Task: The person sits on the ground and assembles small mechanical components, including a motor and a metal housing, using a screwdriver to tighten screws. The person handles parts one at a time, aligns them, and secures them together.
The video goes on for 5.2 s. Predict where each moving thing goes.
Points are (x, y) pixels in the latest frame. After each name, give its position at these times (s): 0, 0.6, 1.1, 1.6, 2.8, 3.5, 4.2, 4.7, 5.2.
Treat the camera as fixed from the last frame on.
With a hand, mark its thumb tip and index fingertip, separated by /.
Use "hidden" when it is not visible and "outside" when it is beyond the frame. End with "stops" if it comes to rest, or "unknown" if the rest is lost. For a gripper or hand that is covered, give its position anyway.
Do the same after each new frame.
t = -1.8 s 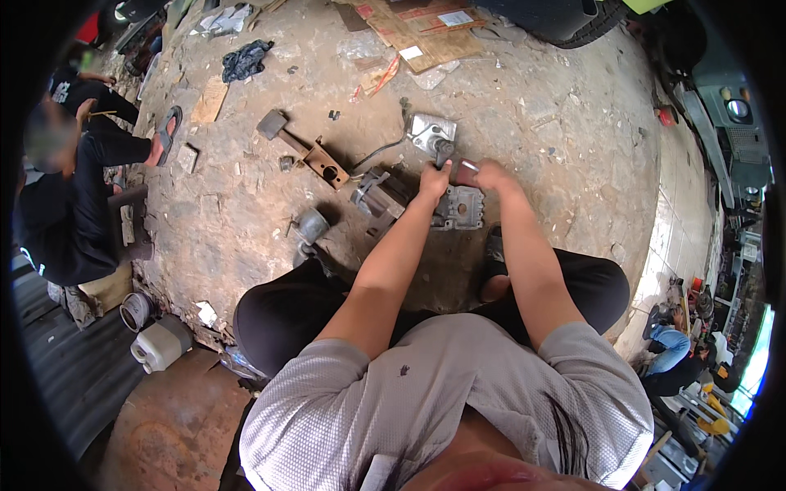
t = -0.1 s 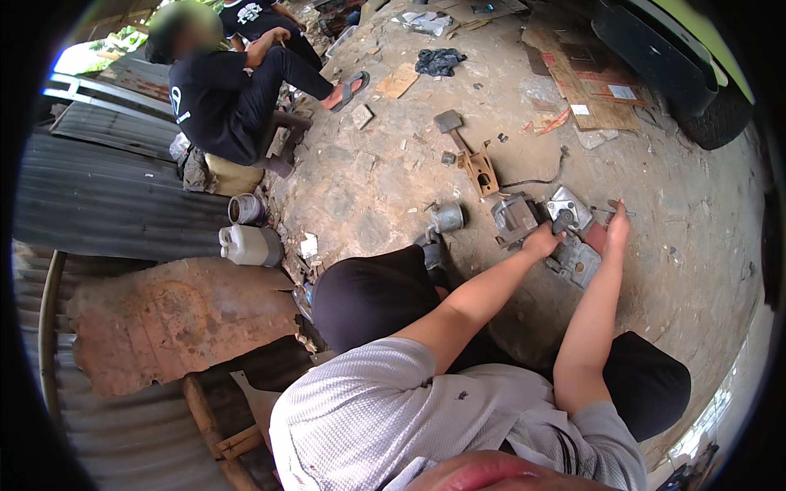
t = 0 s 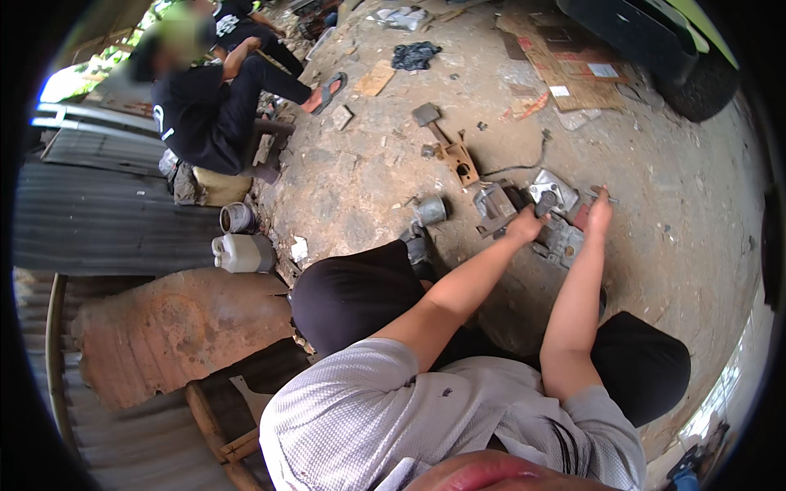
thin silver screwdriver: (599, 198) (590, 205) (590, 211) (593, 213) (594, 207) (590, 208) (600, 214) (592, 206) (600, 205)
right hand: (601, 186)/(587, 187) (587, 193)/(583, 199) (583, 200)/(583, 207) (587, 199)/(582, 208) (590, 197)/(588, 206) (588, 193)/(584, 202) (599, 199)/(594, 204) (593, 198)/(588, 207) (593, 194)/(590, 197)

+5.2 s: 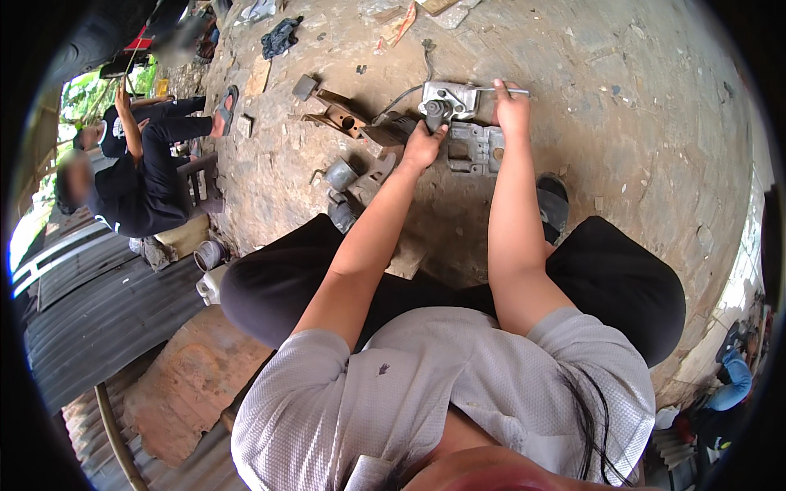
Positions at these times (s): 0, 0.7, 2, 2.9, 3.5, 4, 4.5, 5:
thin silver screwdriver: (506, 91) (487, 96) (521, 87) (528, 91) (502, 92) (494, 87) (490, 77) (489, 81)
silver metal housing with dark lever arm: (447, 102) (448, 104) (453, 97) (462, 88) stops
left hand: (442, 127)/(435, 130) (441, 138)/(435, 139) (434, 117)/(424, 101) (441, 90)/(431, 88) (434, 76)/(429, 74) (441, 76)/(431, 69) (438, 75)/(437, 73) (442, 75)/(441, 72)
right hand: (490, 83)/(493, 87) (476, 88)/(479, 94) (515, 76)/(511, 81) (518, 81)/(514, 86) (492, 82)/(491, 88) (485, 80)/(489, 86) (476, 70)/(482, 69) (474, 71)/(478, 71)

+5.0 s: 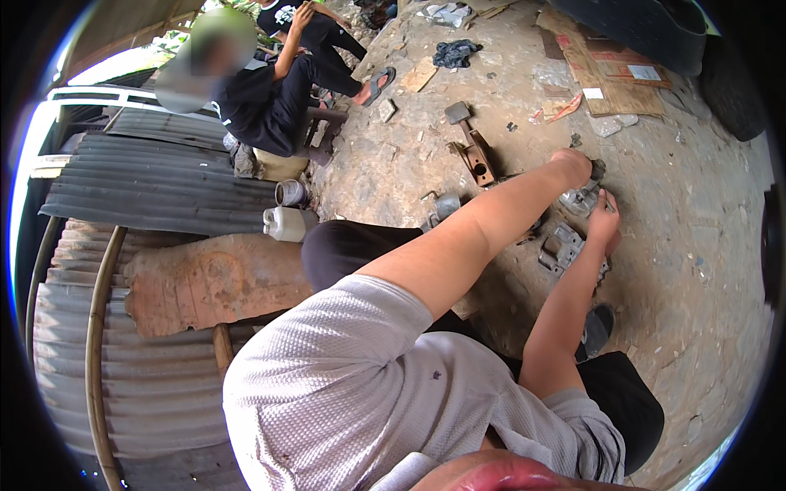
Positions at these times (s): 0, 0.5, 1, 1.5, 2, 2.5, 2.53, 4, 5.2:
thin silver screwdriver: (607, 203) (621, 210) (615, 205) (609, 202) (640, 219) (636, 221) (635, 221) (637, 221) (631, 203)
silver metal housing with dark lever arm: (581, 194) (577, 192) (579, 196) (580, 197) (559, 181) (535, 170) stops
left hand: (574, 177)/(574, 173) (570, 178)/(569, 175) (567, 178)/(566, 177) (567, 187)/(564, 185) (554, 156)/(553, 154) (507, 173)/(507, 164) (508, 175)/(508, 165) (525, 268)/(525, 251) (505, 214)/(505, 194)
right hand: (600, 188)/(603, 188) (622, 198)/(615, 203) (614, 196)/(612, 200) (604, 194)/(608, 198) (645, 209)/(636, 210) (637, 208)/(629, 209) (637, 208)/(628, 209) (640, 209)/(634, 207) (634, 194)/(627, 192)

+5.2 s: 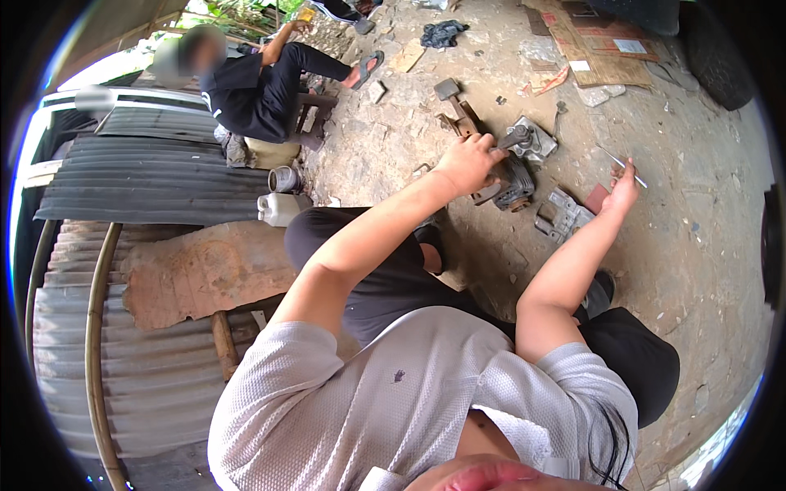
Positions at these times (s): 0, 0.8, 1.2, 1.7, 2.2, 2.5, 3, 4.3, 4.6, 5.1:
thin silver screwdriver: (625, 168) (614, 162) (605, 156) (614, 162) (614, 164) (615, 163) (615, 165) (616, 169) (595, 163) (586, 167)
ribbed grey motor with rusty bracket: (510, 185) (510, 185) (510, 185) (510, 185) (510, 185) (510, 185) (510, 185) (504, 185) (490, 182) (489, 185)
left hand: (501, 178)/(500, 158) (497, 186)/(496, 169) (498, 187)/(495, 171) (504, 186)/(492, 162) (490, 188)/(493, 174) (491, 189)/(496, 170) (495, 189)/(492, 164) (482, 191)/(478, 166) (450, 190)/(450, 162) (458, 200)/(446, 174)
right hand: (628, 159)/(620, 157) (619, 153)/(612, 153) (606, 143)/(599, 145) (615, 151)/(608, 150) (615, 150)/(607, 150) (614, 151)/(607, 150) (617, 154)/(610, 153) (615, 156)/(607, 156) (593, 151)/(586, 156) (579, 156)/(574, 167)

